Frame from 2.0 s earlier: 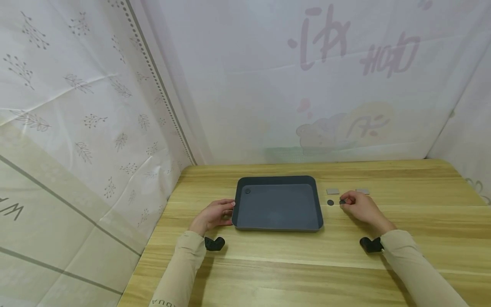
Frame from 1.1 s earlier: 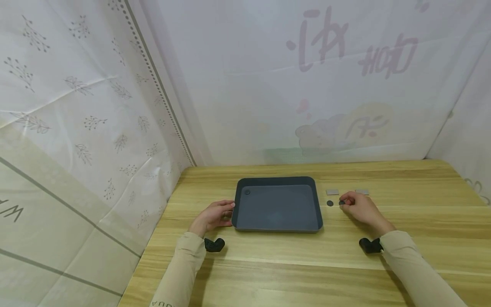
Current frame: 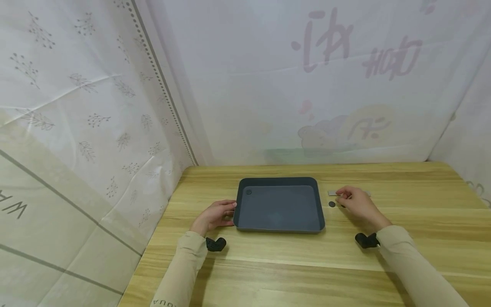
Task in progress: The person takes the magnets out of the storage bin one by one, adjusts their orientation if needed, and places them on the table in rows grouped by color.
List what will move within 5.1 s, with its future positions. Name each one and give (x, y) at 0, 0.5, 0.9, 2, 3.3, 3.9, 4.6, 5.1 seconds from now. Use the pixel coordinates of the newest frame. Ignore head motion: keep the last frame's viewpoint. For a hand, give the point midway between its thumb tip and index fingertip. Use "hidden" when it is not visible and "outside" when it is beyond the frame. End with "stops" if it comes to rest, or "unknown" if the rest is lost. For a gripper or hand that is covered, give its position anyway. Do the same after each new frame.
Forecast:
round dark gray magnet: (249, 192) (249, 192) (249, 192) (249, 192) hidden (253, 192) (254, 195) (256, 200)
right hand: (332, 197) (312, 185) (290, 185) (255, 199) (242, 195) (245, 199) (248, 201) (248, 203)

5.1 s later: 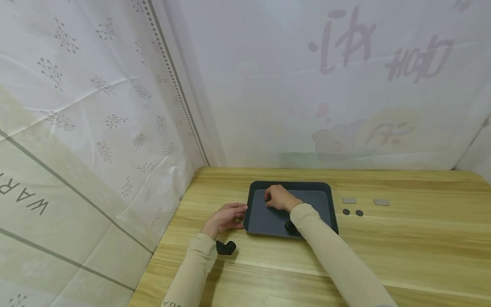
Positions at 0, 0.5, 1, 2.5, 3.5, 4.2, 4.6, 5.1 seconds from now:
round dark gray magnet: (267, 203) hidden hidden (287, 201) (297, 197) (303, 198) (310, 199) (325, 200)
right hand: (259, 206) (261, 207) (269, 205) (279, 204) (289, 199) (295, 201) (302, 202) (316, 201)

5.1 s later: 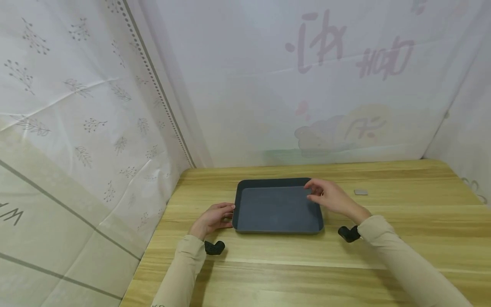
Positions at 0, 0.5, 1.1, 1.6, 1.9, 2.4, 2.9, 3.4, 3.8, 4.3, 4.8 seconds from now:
round dark gray magnet: (308, 192) (325, 188) (340, 189) (354, 194) (358, 195) (362, 197) (365, 199) (367, 201) stops
right hand: (301, 194) (316, 190) (332, 191) (347, 194) (352, 196) (356, 198) (358, 200) (359, 202) stops

